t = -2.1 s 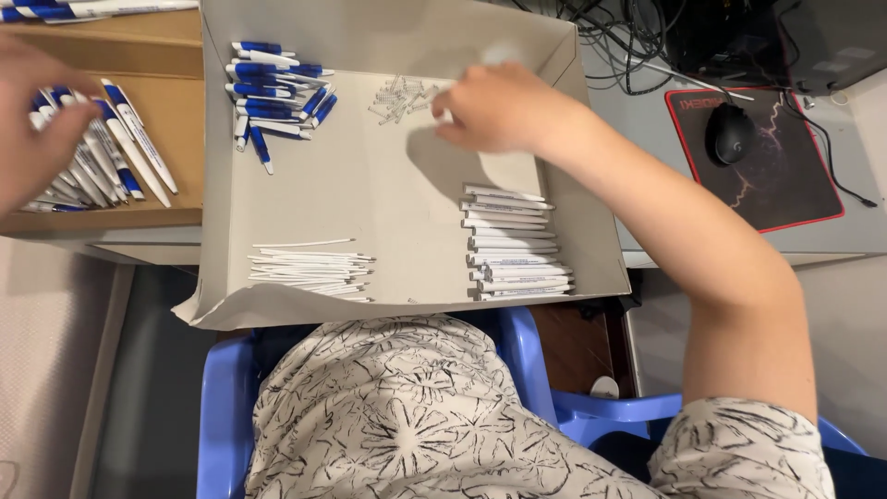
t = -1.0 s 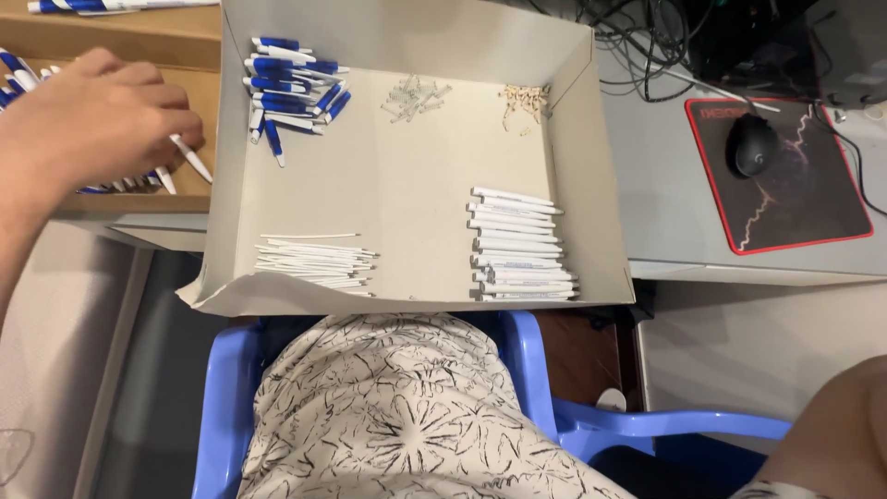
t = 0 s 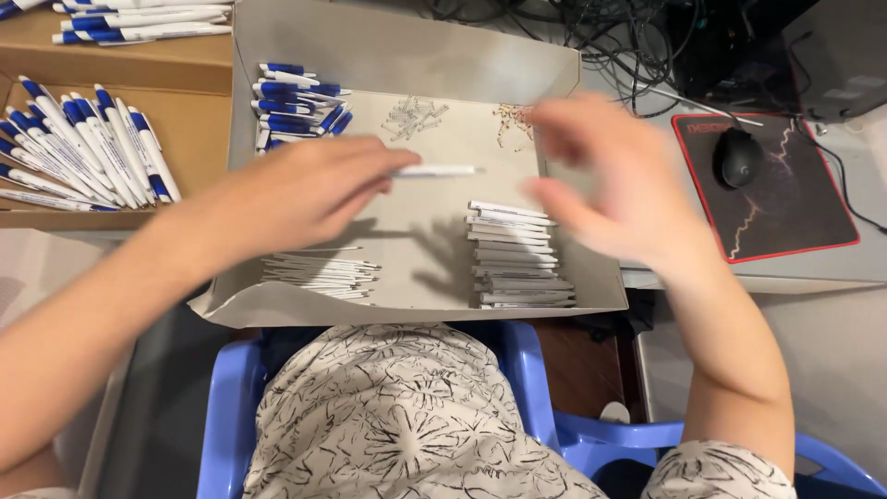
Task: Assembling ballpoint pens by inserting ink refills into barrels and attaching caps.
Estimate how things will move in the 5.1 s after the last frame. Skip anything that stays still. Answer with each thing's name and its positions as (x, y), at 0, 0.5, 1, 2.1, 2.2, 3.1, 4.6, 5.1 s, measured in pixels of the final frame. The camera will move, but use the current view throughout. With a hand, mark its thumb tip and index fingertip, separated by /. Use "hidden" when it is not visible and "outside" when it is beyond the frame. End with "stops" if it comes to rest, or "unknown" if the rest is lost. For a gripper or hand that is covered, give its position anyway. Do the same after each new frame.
white pen barrel: (438, 171) (438, 190) (441, 194) (438, 207) stops
blue pen cap with white clip: (255, 137) (377, 195) (383, 197) (378, 206) stops
left hand: (378, 189)/(418, 164) (384, 208)/(395, 188) (365, 204)/(374, 200) (366, 212)/(362, 215) (370, 219)/(368, 212) (370, 216)/(368, 216) (367, 209)/(370, 205) (367, 213)/(372, 208)
right hand: (533, 180)/(528, 121) (471, 186)/(470, 198) (476, 187)/(482, 207) (467, 212)/(471, 217) (468, 208)/(472, 218) (468, 206)/(478, 223) (467, 211)/(470, 227) (467, 220)/(471, 226)

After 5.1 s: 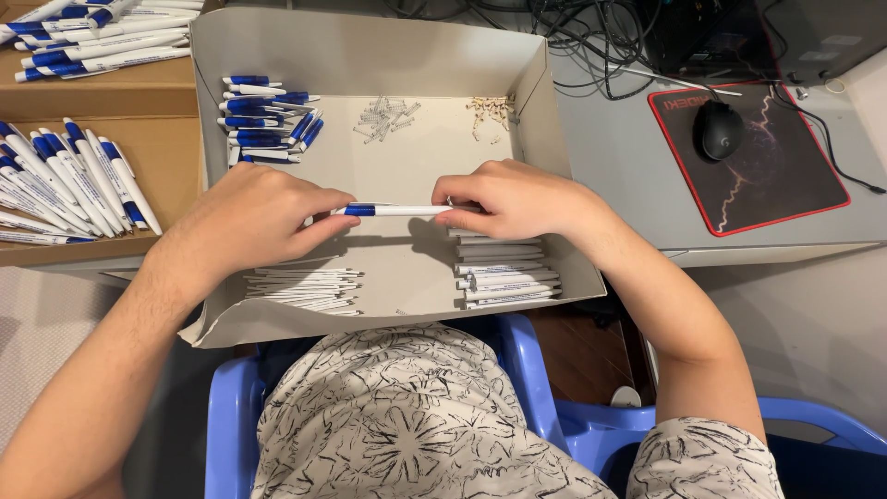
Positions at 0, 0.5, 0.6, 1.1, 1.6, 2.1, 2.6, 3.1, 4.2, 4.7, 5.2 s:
right hand: (442, 215)/(448, 222) (444, 207)/(445, 224) (445, 211)/(447, 221) (444, 209)/(444, 223) (459, 199)/(455, 213) (459, 207)/(461, 218) (459, 201)/(457, 213) (458, 207)/(460, 211) stops

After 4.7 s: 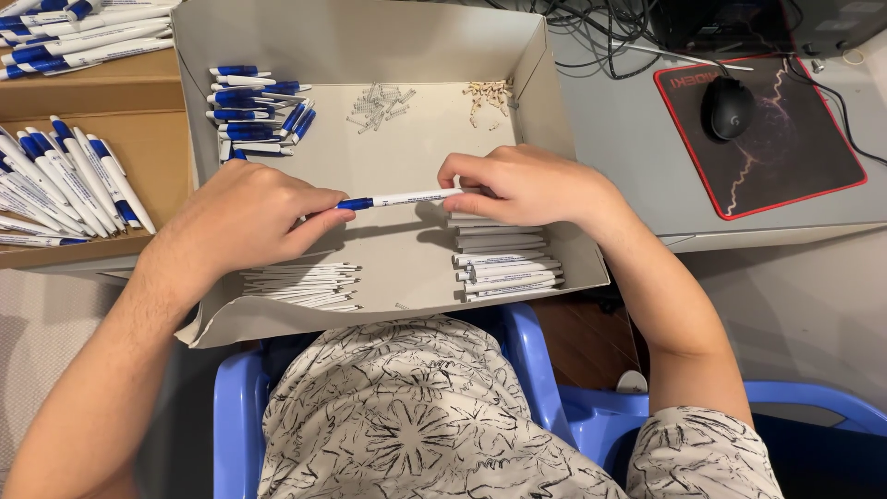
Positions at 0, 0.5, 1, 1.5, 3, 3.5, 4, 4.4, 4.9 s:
white pen barrel: (416, 197) (417, 196) (418, 195) (416, 196) (412, 189) (418, 183) (443, 150) (464, 144) (450, 202)
blue pen cap with white clip: (353, 204) (355, 205) (354, 205) (356, 204) (350, 187) (344, 182) (326, 178) (321, 148) (445, 54)
thin white ink refill: hidden hidden hidden hidden hidden (370, 177) (409, 134) (434, 127) (416, 200)
left hand: (336, 214)/(346, 208) (337, 214)/(345, 211) (338, 214)/(345, 212) (344, 229)/(346, 201) (326, 176)/(315, 203) (317, 169)/(300, 203) (301, 165)/(316, 178) (291, 140)/(309, 154) (424, 40)/(432, 49)
right hand: (452, 198)/(457, 195) (451, 198)/(458, 195) (452, 196)/(455, 194) (456, 184)/(460, 201) (451, 190)/(448, 201) (454, 189)/(456, 194) (476, 171)/(469, 175) (491, 172)/(487, 174) (488, 204)/(491, 206)

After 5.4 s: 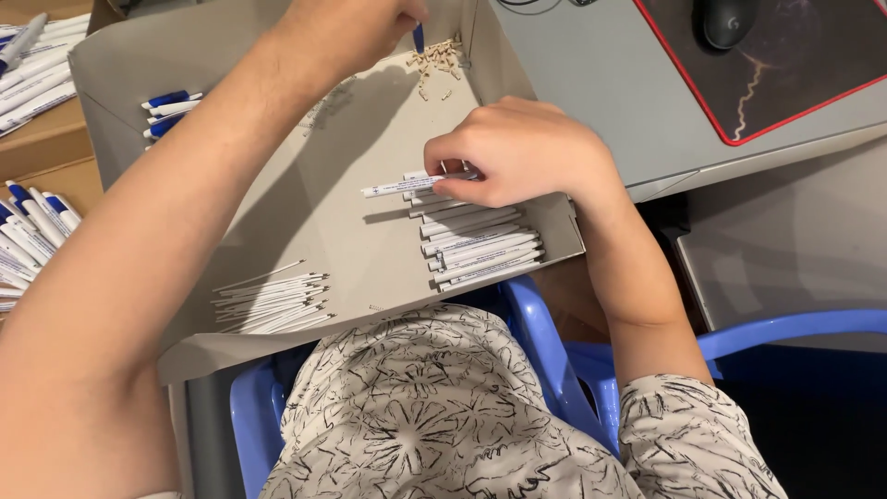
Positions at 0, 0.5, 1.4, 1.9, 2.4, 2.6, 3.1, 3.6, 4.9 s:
blue pen cap with white clip: (419, 37) (412, 59) (417, 70) (416, 55) (415, 32) (410, 32) (414, 32) (419, 35) hidden
left hand: (379, 22)/(375, 25) (372, 49)/(374, 62) (396, 64)/(405, 65) (413, 58)/(425, 50) (420, 28)/(404, 44) (415, 15)/(397, 28) outside/(413, 16) (430, 24)/(424, 11) unknown

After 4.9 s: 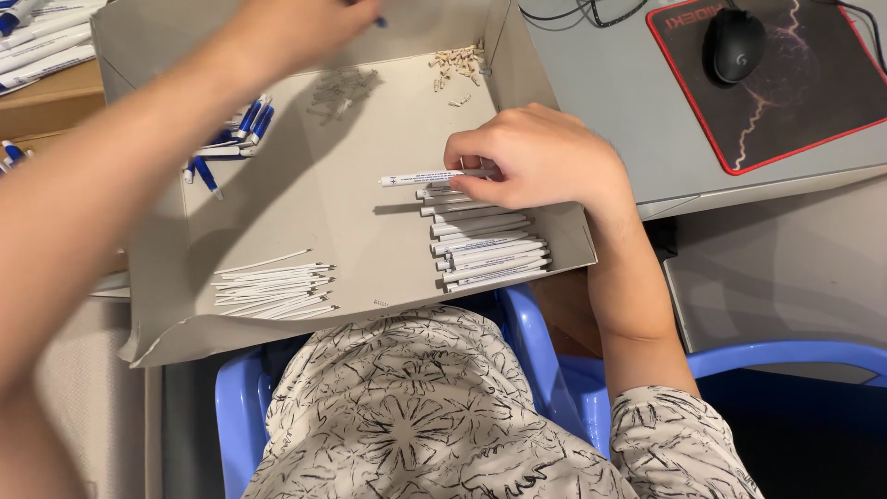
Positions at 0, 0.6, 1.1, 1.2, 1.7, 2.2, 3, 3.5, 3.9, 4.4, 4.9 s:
white pen barrel: (421, 177) (410, 183) (409, 176) (408, 177) (406, 178) (408, 188) (409, 183) (409, 182) (418, 169) (458, 258) (465, 258)
thin white ink refill: (384, 182) (373, 188) (372, 179) (371, 181) (366, 183) (369, 195) (344, 191) (294, 193) (274, 185) (269, 184) (264, 187)
small metal spring: hidden hidden hidden hidden hidden hidden hidden (343, 184) (319, 173) (315, 168) (312, 174)
right hand: (459, 178)/(466, 174) (446, 182)/(456, 182) (442, 178)/(450, 177) (444, 178)/(449, 178) (444, 180)/(445, 179) (442, 189)/(444, 186) (444, 183)/(444, 183) (444, 183)/(444, 184) (454, 175)/(452, 177) (488, 251)/(500, 245) (514, 263)/(520, 248)

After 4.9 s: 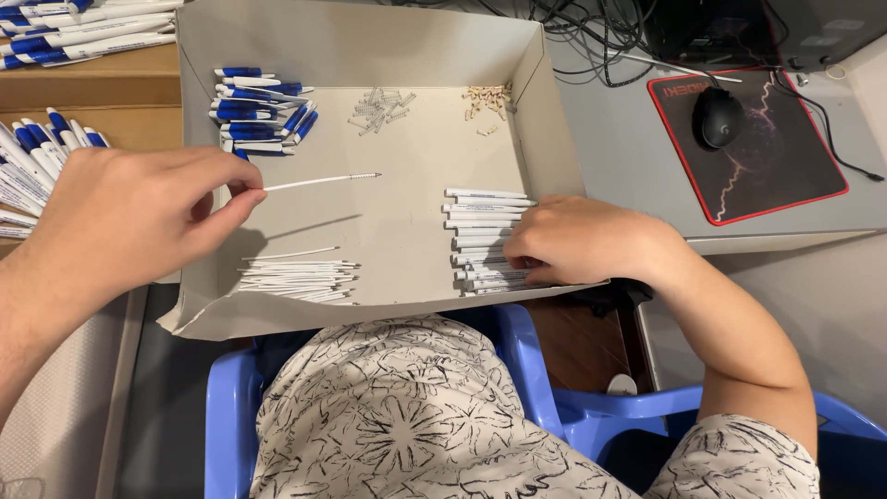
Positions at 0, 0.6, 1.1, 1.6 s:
thin white ink refill: (319, 182) (347, 186) (346, 210) (291, 257)
small metal spring: (363, 176) (393, 185) (395, 206) (407, 110)
left hand: (233, 184)/(238, 199) (271, 187)/(268, 188) (270, 215)/(268, 220) (252, 251)/(230, 268)
right hand: (531, 280)/(538, 267) (470, 231)/(477, 212) (423, 205)/(427, 211) (412, 108)/(424, 109)

